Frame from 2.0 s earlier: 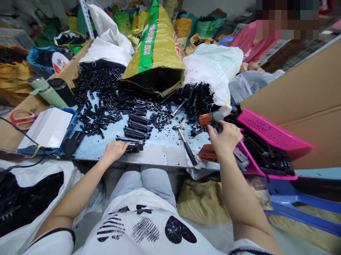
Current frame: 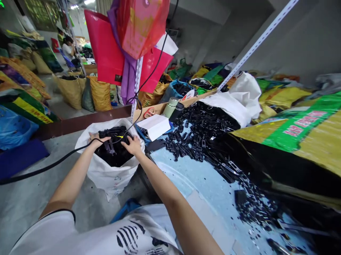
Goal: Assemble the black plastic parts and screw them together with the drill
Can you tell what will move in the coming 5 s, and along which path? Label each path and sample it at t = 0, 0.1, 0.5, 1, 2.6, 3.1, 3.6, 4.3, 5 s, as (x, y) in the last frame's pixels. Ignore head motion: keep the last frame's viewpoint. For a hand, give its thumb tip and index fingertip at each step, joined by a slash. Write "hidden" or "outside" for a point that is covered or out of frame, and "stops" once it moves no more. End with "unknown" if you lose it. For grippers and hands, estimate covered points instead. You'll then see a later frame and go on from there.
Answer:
wide-open white woven sack: (111, 163) (111, 163) (109, 155) (114, 146) stops
plain white woven sack: (237, 99) (237, 99) (237, 99) (237, 99) (245, 98) (249, 96) (252, 100) (243, 102) (243, 102)
right hand: (123, 141)/(128, 136) (126, 141)/(131, 135) (128, 172)/(135, 169) (204, 219)/(199, 221) (228, 109)/(233, 107) (225, 117)/(227, 118) (234, 123)/(237, 123) (199, 144)/(203, 140) (230, 235)/(234, 228)

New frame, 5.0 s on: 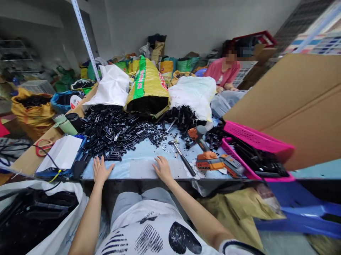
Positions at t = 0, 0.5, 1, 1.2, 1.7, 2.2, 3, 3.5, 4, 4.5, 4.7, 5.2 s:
wide black plastic channel piece: hidden hidden hidden hidden hidden hidden hidden (149, 148) (145, 161) (150, 163) (150, 161) (146, 158)
short black slotted link: hidden hidden hidden hidden hidden hidden hidden hidden (128, 163) (140, 157) (138, 159) (141, 152)
left hand: (112, 164)/(101, 156) (113, 164)/(102, 157) (113, 162)/(104, 155) (114, 163)/(104, 155) (120, 161)/(114, 154) (119, 162)/(116, 155) (117, 162)/(114, 159) (112, 158)/(113, 156) (126, 165)/(124, 165) (139, 156)/(139, 155) (141, 159)/(139, 153) (140, 153)/(141, 147)
right hand: (153, 164)/(152, 158) (157, 152)/(157, 148) unknown

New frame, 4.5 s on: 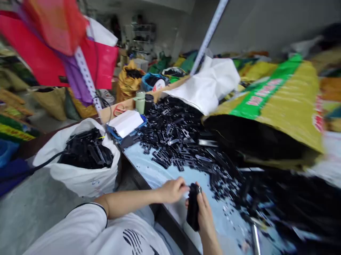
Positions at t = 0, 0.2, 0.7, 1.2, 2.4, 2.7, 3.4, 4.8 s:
wide black plastic channel piece: (193, 207) (194, 206) (195, 200) (192, 197) (180, 194) (180, 195) (193, 205) (188, 200)
short black slotted link: (186, 188) (182, 190) (196, 190) (194, 185) hidden hidden (177, 205) (177, 200)
left hand: (187, 187)/(186, 185) (188, 195)/(189, 183) (195, 190)/(202, 184) (192, 187)/(197, 182) (196, 228)/(198, 209) (196, 225)/(197, 207) (225, 200)/(225, 200) (182, 189)/(185, 188)
right hand: (196, 192)/(196, 182) (190, 196)/(194, 182) (195, 195)/(198, 181) (194, 192)/(196, 180) (202, 233)/(206, 233) (207, 232)/(210, 230) (226, 223)/(225, 217) (210, 216)/(206, 214)

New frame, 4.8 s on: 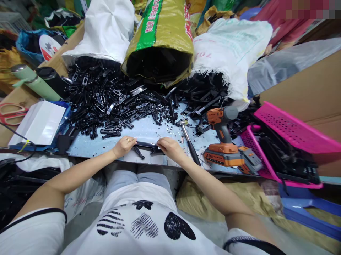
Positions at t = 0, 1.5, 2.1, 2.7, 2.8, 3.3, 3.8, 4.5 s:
hammer with black grip: (189, 142) (189, 142) (158, 188) (174, 157) (176, 152) (145, 158) (190, 139) (190, 139)
wide black plastic channel piece: (145, 146) (145, 146) (144, 146) (143, 145) (143, 145) (144, 146) (147, 144) (166, 193)
long black plastic bar: (157, 151) (162, 149) (165, 147) (164, 147) (164, 147) (165, 147) (160, 147) (184, 200)
left hand: (136, 142)/(138, 140) (156, 152)/(153, 143) (157, 162)/(151, 142) unknown
right hand: (158, 144)/(157, 145) (167, 146)/(166, 139) (162, 161)/(162, 172) (178, 161)/(182, 168) (179, 162)/(182, 169) (153, 163)/(156, 167) (161, 149)/(167, 142) (170, 170)/(160, 152)

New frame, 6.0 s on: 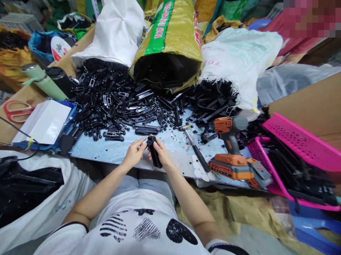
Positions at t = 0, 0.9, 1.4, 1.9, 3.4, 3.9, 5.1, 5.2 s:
wide black plastic channel piece: (155, 152) (148, 149) (140, 149) (142, 149) (156, 154) stops
short black slotted link: (146, 144) hidden hidden hidden hidden hidden hidden (137, 163)
long black plastic bar: hidden hidden (172, 129) (159, 161) (167, 160) stops
left hand: (145, 142)/(146, 138) (146, 151)/(154, 145) (152, 140)/(152, 134) (158, 159)/(155, 143) (177, 128)/(177, 128) (181, 134)/(182, 134) (174, 132)/(176, 131) (162, 132)/(164, 130)
right hand: (154, 143)/(151, 134) (175, 114)/(173, 112) (171, 129)/(169, 126) (163, 162)/(165, 158) (188, 140)/(187, 138) (191, 121)/(190, 120) (180, 149)/(180, 147) (181, 146)/(180, 143)

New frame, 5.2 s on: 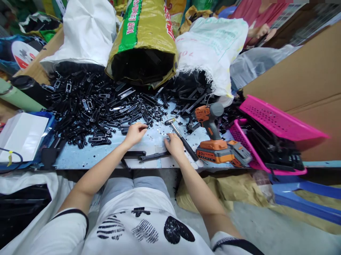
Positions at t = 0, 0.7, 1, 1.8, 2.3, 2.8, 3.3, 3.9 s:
wide black plastic channel piece: (136, 154) (126, 156) (122, 154) (126, 157) (129, 159) (129, 154) (131, 156) (148, 187)
long black plastic bar: (154, 156) (154, 156) (154, 156) (154, 156) (151, 160) (149, 156) (149, 157) (164, 186)
left hand: (146, 129)/(148, 128) (118, 151)/(118, 148) (119, 154)/(115, 147) (129, 162)/(127, 158) (136, 154)/(131, 156) (135, 151)/(128, 154) (136, 151)/(129, 154) (146, 194)/(152, 173)
right hand: (167, 140)/(167, 137) (152, 143)/(151, 143) (124, 156)/(120, 151) (136, 159)/(134, 146) (150, 162)/(159, 158) (145, 162)/(150, 151) (145, 162)/(151, 153) (147, 161)/(136, 154)

